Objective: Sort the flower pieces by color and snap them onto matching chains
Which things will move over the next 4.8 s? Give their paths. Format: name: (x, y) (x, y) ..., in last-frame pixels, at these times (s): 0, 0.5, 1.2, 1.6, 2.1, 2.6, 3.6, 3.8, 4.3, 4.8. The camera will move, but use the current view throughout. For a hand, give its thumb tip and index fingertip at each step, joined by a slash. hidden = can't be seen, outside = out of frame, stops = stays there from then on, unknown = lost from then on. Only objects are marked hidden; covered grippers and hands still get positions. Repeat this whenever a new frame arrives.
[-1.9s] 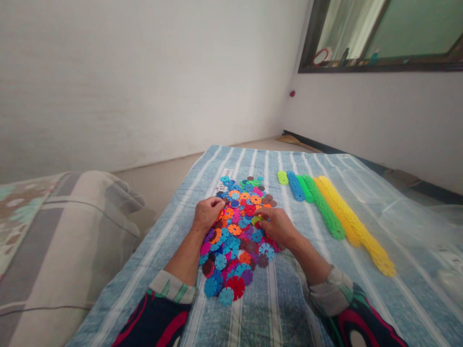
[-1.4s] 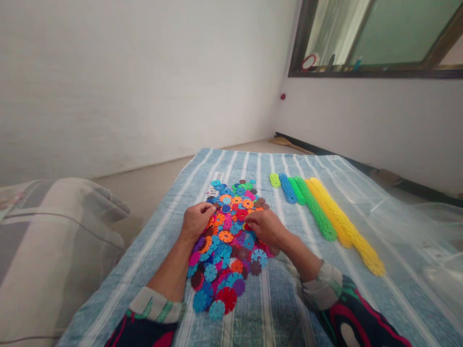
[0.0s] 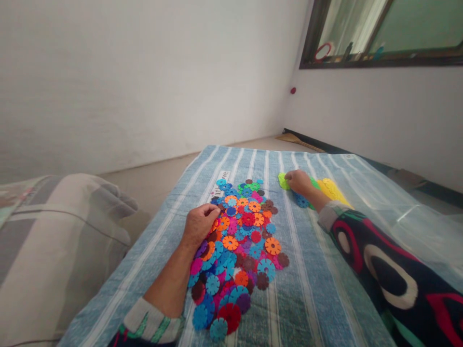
lime green flower piece: hidden hidden hidden hidden hidden hidden hidden hidden (254, 202) (285, 183)
right hand: (291, 181)/(284, 179) (289, 188)/(286, 185) (261, 211)/(261, 211) (238, 248)/(242, 247) (220, 240)/(226, 235) (221, 236)/(227, 232) (259, 213)/(256, 212) (257, 210)/(254, 209) (255, 202)/(255, 205) (287, 179)/(286, 184)

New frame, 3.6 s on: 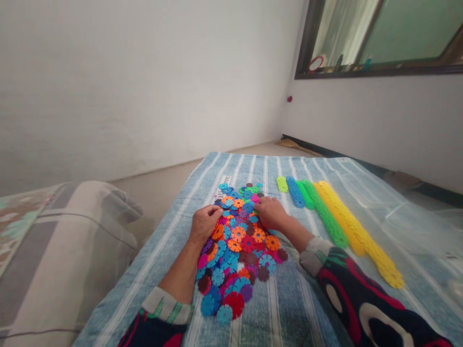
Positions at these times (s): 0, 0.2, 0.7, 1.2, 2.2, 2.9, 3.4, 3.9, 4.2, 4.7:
lime green flower piece: hidden hidden (255, 203) (283, 185) (280, 187) (284, 188) stops
green flower piece: hidden hidden hidden (265, 197) (265, 197) (259, 197) (279, 201) (340, 235) (342, 237) (344, 243)
right hand: (259, 213)/(257, 213) (258, 211)/(255, 210) (255, 203)/(256, 207) (285, 181)/(284, 186) (280, 192)/(278, 192) (260, 202)/(260, 199) (277, 199)/(276, 203) (340, 235)/(340, 239) (340, 234)/(340, 238) (323, 225)/(322, 228)

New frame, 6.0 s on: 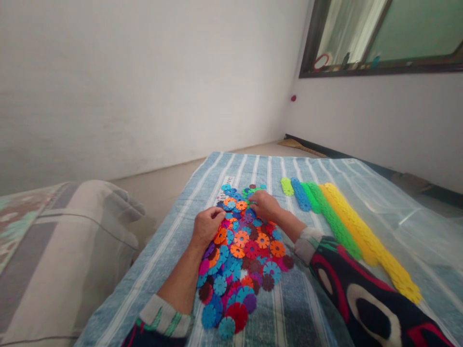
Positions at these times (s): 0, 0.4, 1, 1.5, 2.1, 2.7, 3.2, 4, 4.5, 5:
green flower piece: (251, 200) (250, 199) (298, 206) (362, 243) (356, 254) (356, 254) (356, 254) (356, 254) (356, 254) hidden
green flower piece: hidden hidden hidden hidden hidden hidden hidden (256, 200) (304, 209) (354, 248)
right hand: (251, 206)/(250, 206) (252, 209)/(249, 205) (302, 203)/(299, 204) (363, 239)/(359, 242) (352, 240)/(346, 239) (260, 202)/(256, 200) (249, 210)/(250, 206) (255, 205)/(256, 203) (306, 204)/(304, 206) (356, 243)/(353, 246)

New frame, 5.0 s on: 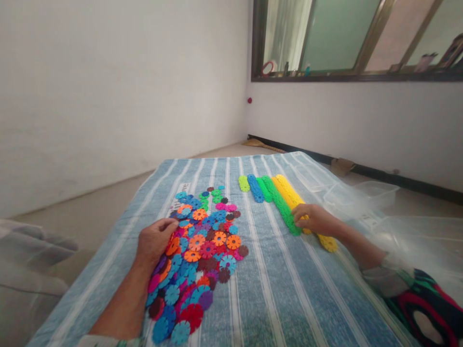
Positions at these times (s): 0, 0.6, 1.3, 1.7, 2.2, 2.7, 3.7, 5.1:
green flower piece: (217, 199) (217, 199) (217, 199) (217, 201) (270, 212) (297, 231) hidden (297, 233)
green flower piece: (216, 193) (216, 193) (216, 193) (216, 193) (216, 193) (216, 193) (214, 195) (300, 233)
right hand: (297, 224)/(296, 227) (278, 218)/(275, 218) (214, 204)/(222, 201) (221, 200)/(220, 202) (274, 209)/(272, 209) (299, 228)/(299, 229) (217, 199)/(218, 199) (297, 225)/(298, 231)

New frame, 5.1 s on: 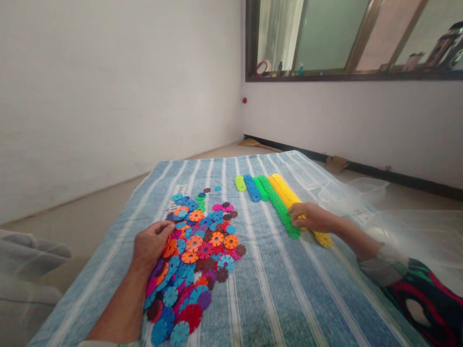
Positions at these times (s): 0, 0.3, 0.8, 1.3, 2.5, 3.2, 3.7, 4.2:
green flower piece: (295, 230) (295, 234) (295, 241) (295, 241) (295, 241) (295, 241) hidden hidden
green flower piece: (200, 206) (200, 206) (200, 206) (200, 206) (197, 216) (202, 211) (237, 215) (295, 236)
right hand: (293, 223)/(294, 229) (292, 225)/(293, 230) (260, 217)/(258, 220) (207, 210)/(203, 209) (194, 220)/(202, 216) (201, 219)/(207, 214) (242, 211)/(241, 213) (298, 233)/(298, 236)

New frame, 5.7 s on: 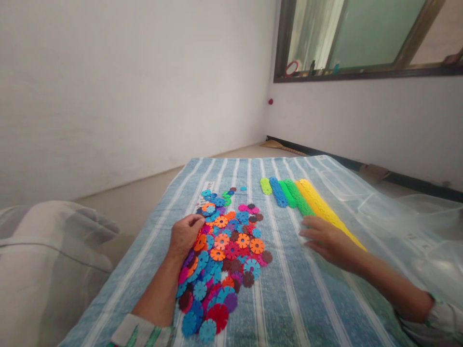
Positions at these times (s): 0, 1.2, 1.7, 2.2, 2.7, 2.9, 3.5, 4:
green flower piece: (227, 201) (227, 201) (233, 207) (310, 232) (335, 248) (333, 249) hidden hidden
right hand: (308, 242)/(299, 238) (234, 206)/(237, 205) (238, 205)/(240, 208) (313, 230)/(315, 232) (335, 245)/(334, 247) (332, 241)/(328, 240) (243, 203)/(241, 202) (231, 200)/(230, 203)

